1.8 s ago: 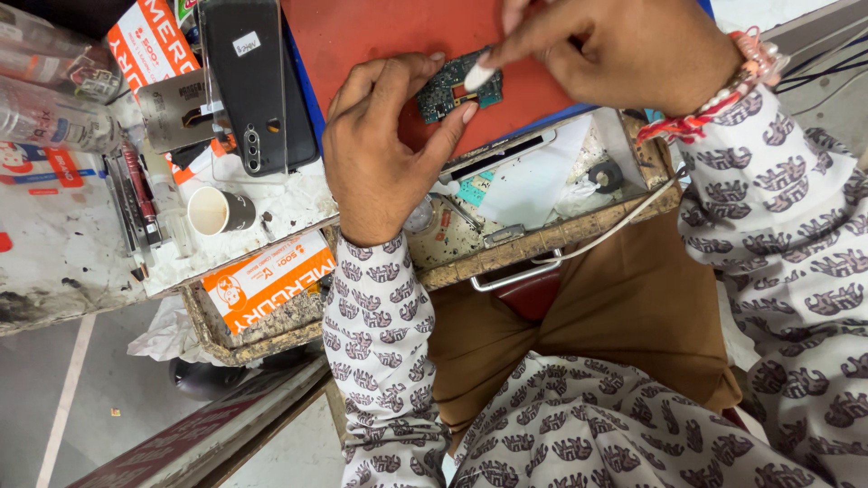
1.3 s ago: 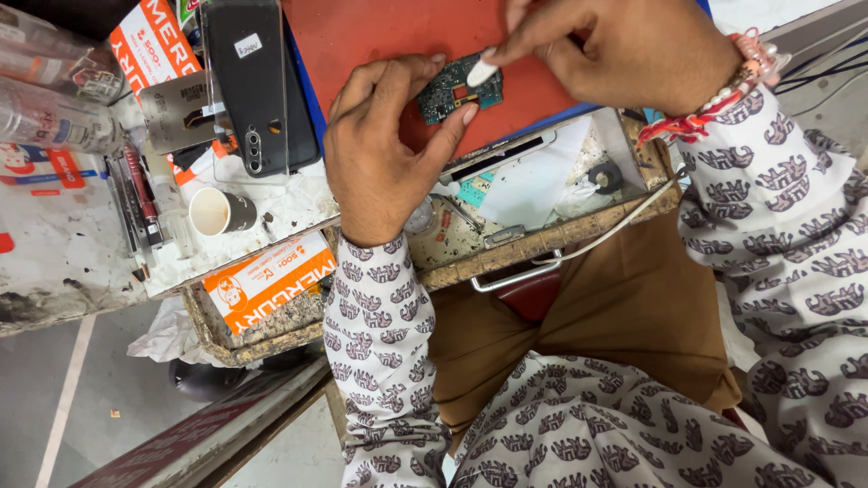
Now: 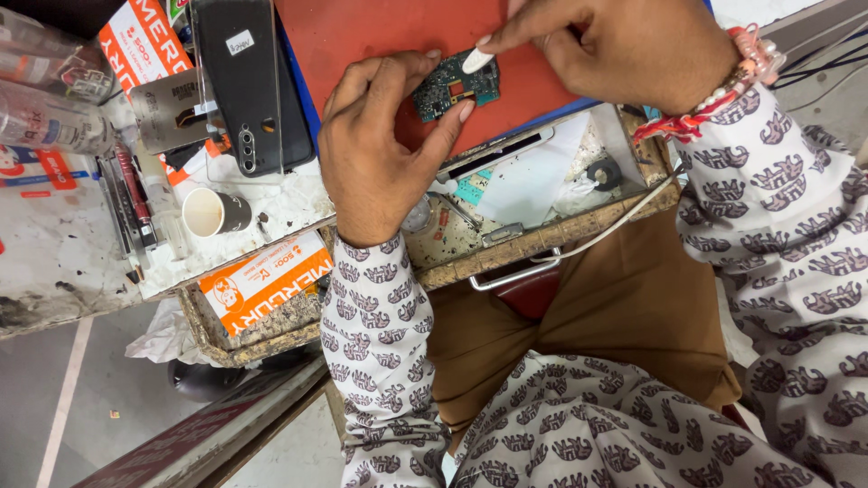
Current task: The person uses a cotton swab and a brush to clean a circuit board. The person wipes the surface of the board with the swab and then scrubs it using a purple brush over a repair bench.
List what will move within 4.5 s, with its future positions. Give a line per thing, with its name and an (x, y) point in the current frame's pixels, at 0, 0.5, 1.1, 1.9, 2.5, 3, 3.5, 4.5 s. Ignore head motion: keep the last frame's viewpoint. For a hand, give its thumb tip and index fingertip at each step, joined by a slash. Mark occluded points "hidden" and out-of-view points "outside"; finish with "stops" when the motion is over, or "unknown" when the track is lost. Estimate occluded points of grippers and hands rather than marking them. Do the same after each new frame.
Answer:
white and purple toothbrush: (490, 49) (491, 49) (491, 62) (489, 66) (490, 69) (493, 80) (490, 64) (493, 83)
left hand: (466, 104)/(427, 65) (467, 104)/(427, 64) (458, 108)/(435, 65) (472, 118)/(429, 50) (466, 122)/(411, 25) (467, 121)/(415, 28) (475, 116)/(431, 42) (479, 109)/(430, 77)
right hand: (542, 29)/(501, 47) (543, 29)/(501, 46) (537, 40)/(495, 60) (530, 42)/(493, 60) (534, 47)/(493, 67) (541, 50)/(495, 72) (531, 41)/(496, 65) (546, 50)/(502, 73)

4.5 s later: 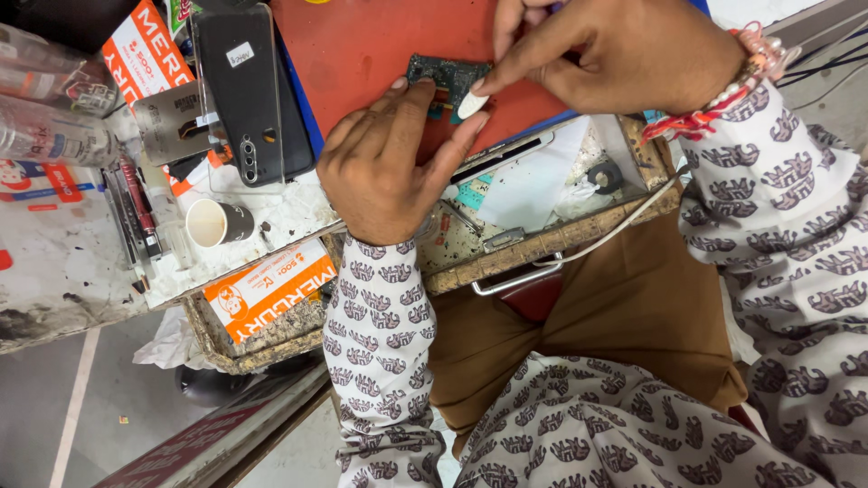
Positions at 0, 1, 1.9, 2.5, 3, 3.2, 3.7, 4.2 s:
small green circuit board: (448, 85) (440, 90) (440, 89) (438, 93) (436, 88) (436, 89) (435, 85) (426, 85)
white and purple toothbrush: (487, 88) (479, 92) (482, 72) (481, 86) (479, 76) (477, 85) (475, 73) (505, 38)
right hand: (539, 54)/(495, 78) (535, 53)/(486, 78) (520, 52)/(478, 68) (523, 69)/(477, 81) (533, 62)/(479, 78) (531, 64)/(479, 79) (518, 55)/(477, 64) (540, 30)/(510, 37)

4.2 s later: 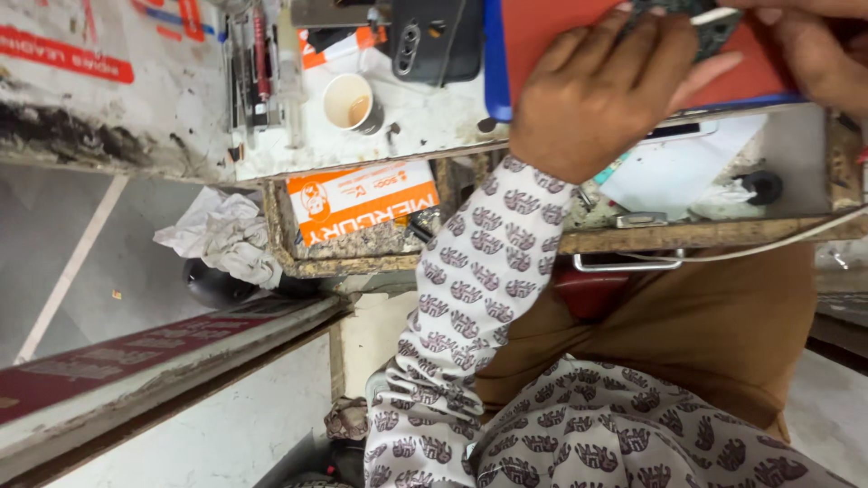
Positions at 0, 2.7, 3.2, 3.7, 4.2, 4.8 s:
small green circuit board: (685, 22) (696, 42) (699, 43) (691, 44) (684, 46) (684, 45)
white and purple toothbrush: (739, 9) (707, 42) (765, 37) (781, 25) (785, 25) (780, 33)
left hand: (724, 61)/(667, 23) (699, 87)/outside (694, 86)/outside (685, 87)/(696, 1) (685, 87)/outside (685, 85)/(690, 10)
right hand: (789, 11)/(748, 10) (771, 53)/(711, 47) (803, 31)/(739, 49) (808, 7)/(742, 22) (795, 32)/(731, 30) (786, 34)/(731, 31)

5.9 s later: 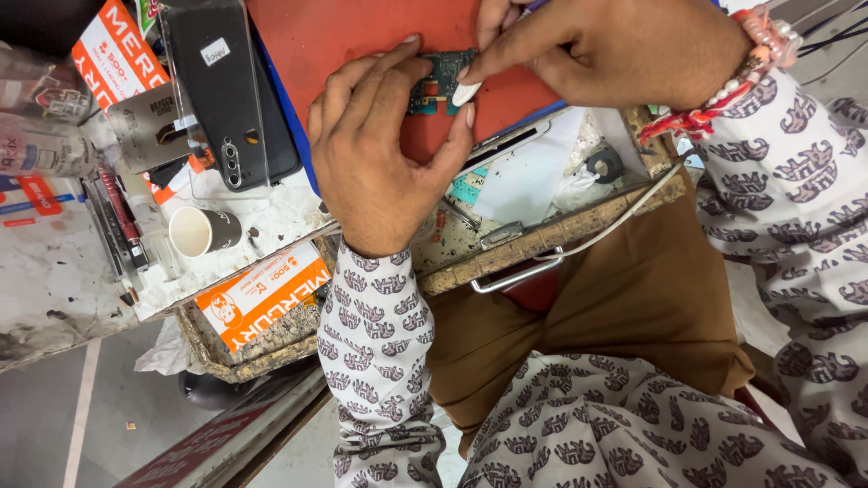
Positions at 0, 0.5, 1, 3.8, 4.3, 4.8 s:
white and purple toothbrush: (499, 52) (492, 40) (491, 33) (488, 48) stops
right hand: (515, 49)/(460, 67) (503, 35)/(444, 57) (512, 6)/(458, 24) (508, 25)/(473, 41) unknown

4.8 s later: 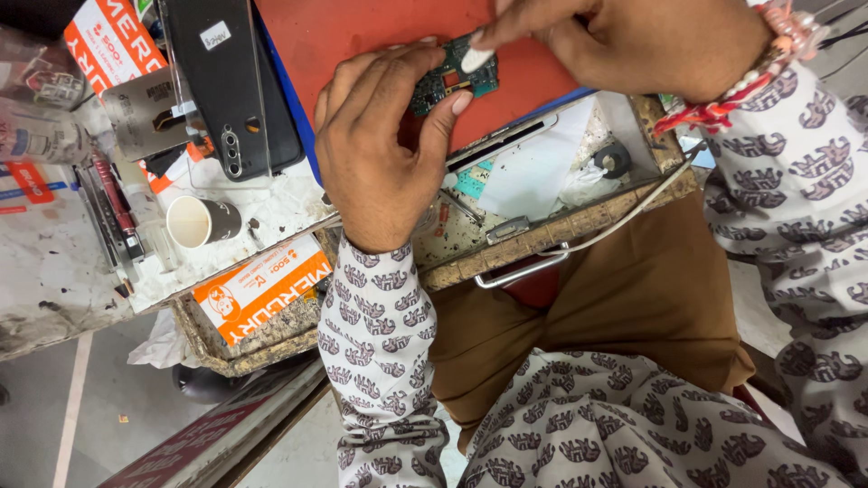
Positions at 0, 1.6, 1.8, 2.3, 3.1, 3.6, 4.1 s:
left hand: (469, 93)/(435, 51) (448, 98)/(424, 52) (452, 103)/(423, 66) (456, 105)/(427, 77) (459, 104)/(427, 84) (459, 106)/(428, 90) (458, 105)/(427, 91)
right hand: (522, 13)/(470, 27) (522, 8)/(477, 25) (517, 23)/(477, 46) (508, 41)/(469, 58) (536, 39)/(484, 49) (535, 31)/(483, 49) (532, 31)/(484, 52)

